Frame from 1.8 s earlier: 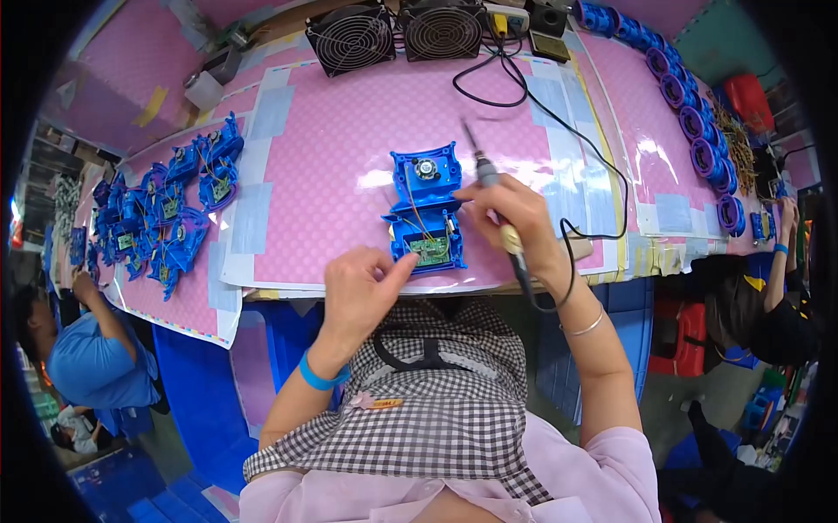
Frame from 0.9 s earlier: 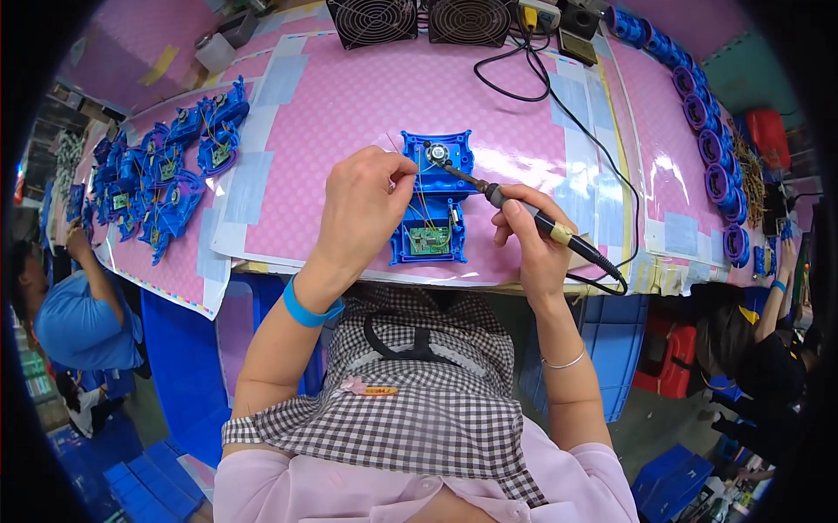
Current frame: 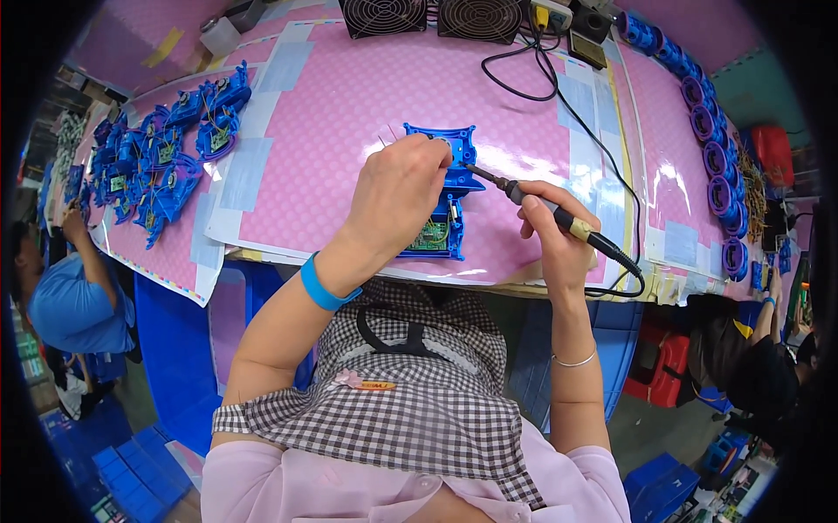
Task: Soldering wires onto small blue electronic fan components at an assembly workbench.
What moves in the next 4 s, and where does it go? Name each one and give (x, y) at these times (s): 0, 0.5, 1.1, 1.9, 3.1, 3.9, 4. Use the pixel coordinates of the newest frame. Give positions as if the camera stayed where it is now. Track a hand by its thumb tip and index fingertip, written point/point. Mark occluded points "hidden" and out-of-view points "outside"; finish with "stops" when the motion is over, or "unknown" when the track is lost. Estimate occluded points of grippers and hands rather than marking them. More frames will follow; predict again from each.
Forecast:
soldering iron: (543, 207) (545, 209) (546, 207) (541, 207) (543, 212) (561, 210) (563, 211)
thin solder wire: hidden hidden (432, 159) (451, 171) (445, 169) hidden hidden
left hand: (437, 165)/(439, 162) (408, 148)/(412, 137) (438, 163)/(435, 154) (436, 173)/(438, 170) stops
right hand: (528, 201)/(524, 184) (529, 202)/(526, 186) (528, 198)/(524, 185) (525, 200)/(523, 183) (527, 205)/(524, 188) (553, 203)/(549, 187) (554, 204)/(550, 188)

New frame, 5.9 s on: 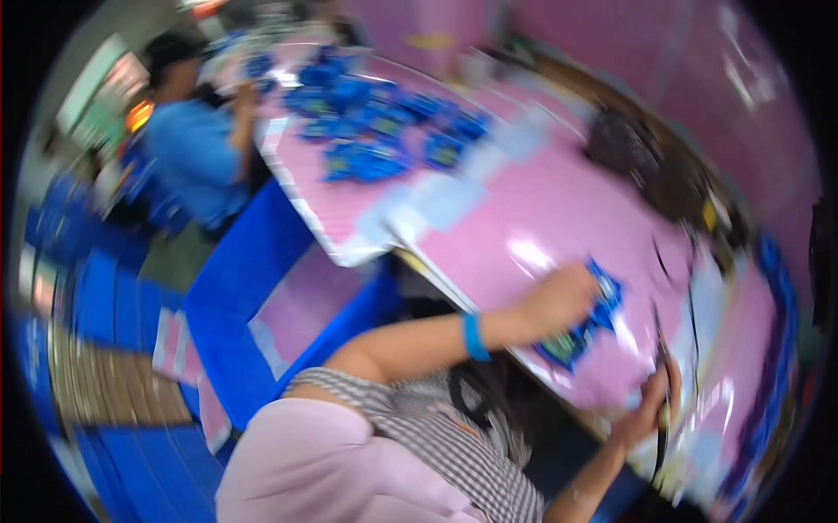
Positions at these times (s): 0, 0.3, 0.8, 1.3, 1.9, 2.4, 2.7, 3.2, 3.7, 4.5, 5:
soldering iron: (663, 382) (667, 374) (538, 304) (567, 261) (716, 410) (733, 428) (656, 369) (637, 355) (610, 349) (655, 310) (610, 356)
blue two-part plastic housing: (585, 324) (585, 324) (519, 275) (436, 208) (408, 195) stops
blue two-part plastic housing: (752, 432) (752, 432) (752, 432) (752, 432) (752, 432) (742, 396) (628, 334) (598, 308) (569, 315) (573, 294) (578, 324)
left hand: (589, 302)/(589, 297) (594, 302)/(592, 301) (406, 244)/(405, 248) (429, 260)/(420, 222) (501, 264)/(496, 292) (500, 264)/(494, 277) (589, 342)/(579, 326) (553, 316)/(541, 316) (536, 342)/(533, 329) (495, 293)/(482, 291) (547, 319)/(526, 314)
right hand: (657, 375)/(663, 360) (662, 367)/(660, 355) (503, 323)/(530, 299) (522, 255)/(538, 259) (723, 384)/(731, 392) (729, 416)/(735, 420) (639, 358)/(659, 359) (611, 344)/(626, 349) (582, 355)/(585, 351) (627, 301)/(644, 293) (600, 355)/(605, 360)

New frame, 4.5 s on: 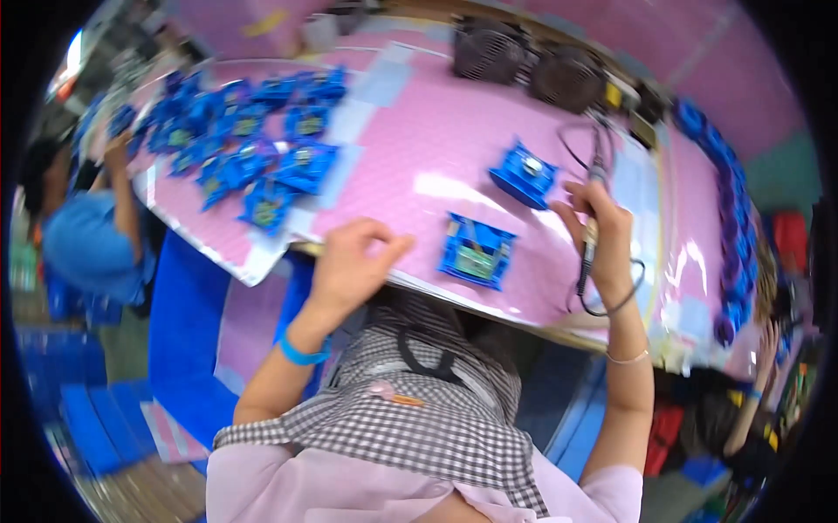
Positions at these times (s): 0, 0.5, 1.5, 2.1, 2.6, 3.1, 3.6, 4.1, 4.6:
soldering iron: (593, 209) (561, 271) (605, 275) (587, 300) (579, 288) (577, 288) (575, 289) (593, 292) (590, 291)
blue two-part plastic housing: (498, 220) (517, 249) stops
thin solder wire: hidden hidden (395, 58) (509, 211) (512, 214) (515, 216) (517, 211) hidden hidden
left hand: (414, 246)/(400, 249) (479, 254)/(455, 257) outside (487, 210)/(492, 199) (501, 209)/(503, 200) (497, 209)/(502, 201) (504, 209)/(512, 197) (523, 220)/(527, 214) (522, 214)/(525, 203)
right hand: (559, 209)/(575, 195) (549, 272)/(556, 276) (610, 259)/(610, 239) (576, 292)/(582, 273) (571, 274)/(570, 259) unknown

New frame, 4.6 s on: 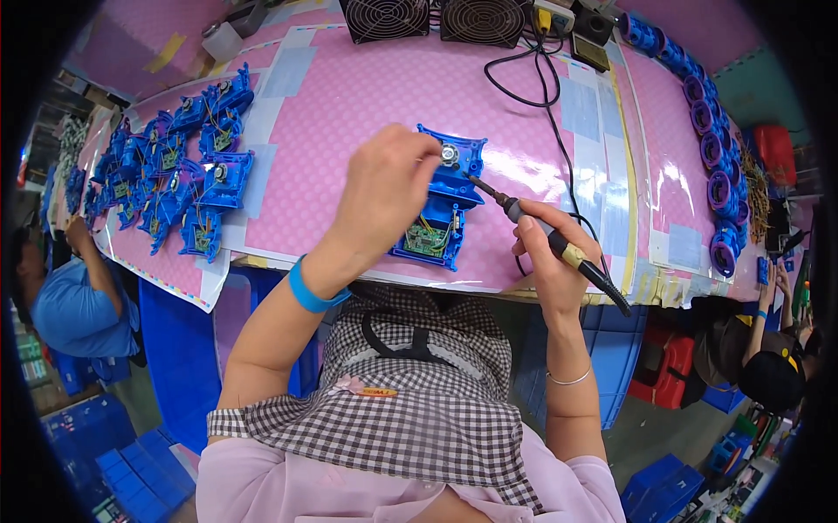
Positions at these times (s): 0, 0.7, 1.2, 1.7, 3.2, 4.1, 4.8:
soldering iron: (541, 230) (548, 230) (550, 232) (553, 236) (541, 233) (541, 228) (479, 228)
thin solder wire: hidden (430, 160) (452, 178) (453, 176) (421, 166) (433, 165) hidden
left hand: (436, 164)/(436, 151) (445, 161)/(443, 158) (442, 182)/(442, 173) (444, 182)/(444, 172) (424, 171)/(422, 161) (435, 171)/(430, 159) (319, 164)/(318, 177)
right hand: (526, 221)/(525, 202) (532, 221)/(532, 201) (535, 222)/(534, 202) (538, 226)/(540, 206) (522, 228)/(524, 204) (520, 219)/(523, 198) (435, 279)/(464, 237)

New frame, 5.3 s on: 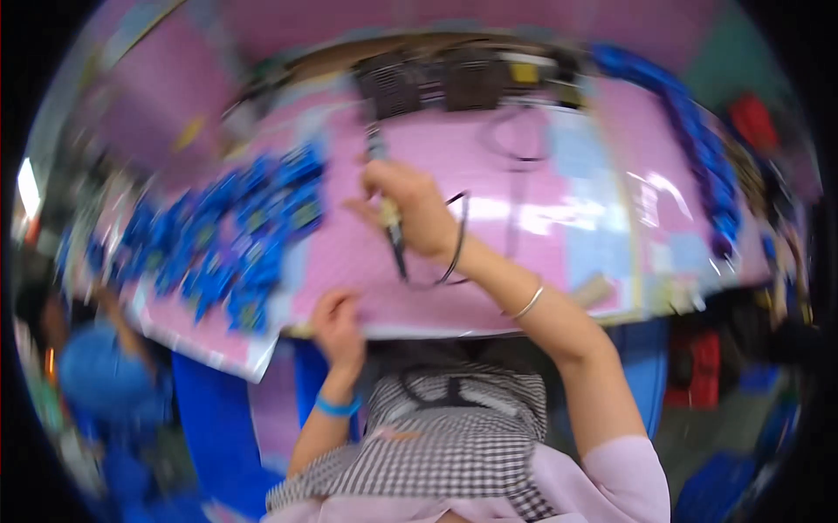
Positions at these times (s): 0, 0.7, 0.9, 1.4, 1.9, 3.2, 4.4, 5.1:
soldering iron: (388, 203) (724, 262) (723, 249) (667, 257) (522, 271) (556, 277) (539, 295) (527, 290)
blue two-part plastic housing: (724, 239) (724, 239) (711, 231) (556, 251) (458, 269) (449, 276) stops
left hand: (345, 299)/(351, 296) (351, 294)/(353, 294) (388, 280)/(378, 272) (382, 275)/(372, 277) (414, 288)/(404, 289) (390, 250)/(392, 250) (398, 246)/(409, 235) (421, 250)/(426, 244)
right hand: (353, 207)/(376, 192) (709, 231)/(725, 239) (714, 233)/(726, 246) (647, 220)/(658, 230) (496, 273)/(515, 272) (570, 290)/(541, 258) (525, 287)/(517, 274) (509, 286)/(505, 270)

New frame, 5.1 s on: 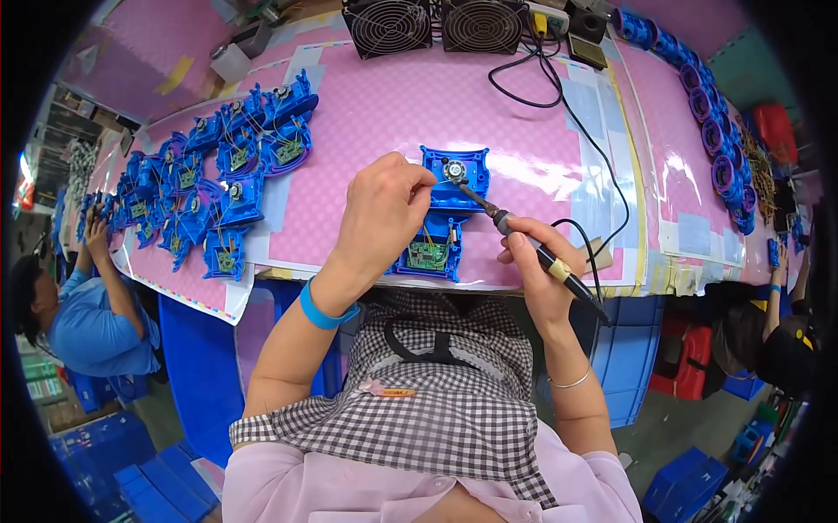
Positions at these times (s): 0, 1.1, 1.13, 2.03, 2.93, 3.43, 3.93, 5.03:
soldering iron: (532, 245) (554, 235) (556, 235) (562, 234) (558, 239) (573, 247) (565, 242) (554, 240)
thin solder wire: (443, 183) hidden hidden (458, 184) (459, 184) (457, 183) (457, 185) (417, 177)
left hand: (421, 187)/(427, 181) (440, 175)/(444, 164) (434, 170)/(437, 160) (454, 189)/(453, 177) (455, 189)/(452, 177) (454, 188)/(452, 176) (452, 188)/(452, 181) (426, 182)/(416, 175)
right hand: (514, 237)/(511, 219) (534, 227)/(534, 210) (535, 227)/(534, 210) (544, 219)/(541, 206) (543, 227)/(538, 211) (559, 233)/(555, 219) (554, 236)/(548, 213) (527, 230)/(532, 215)

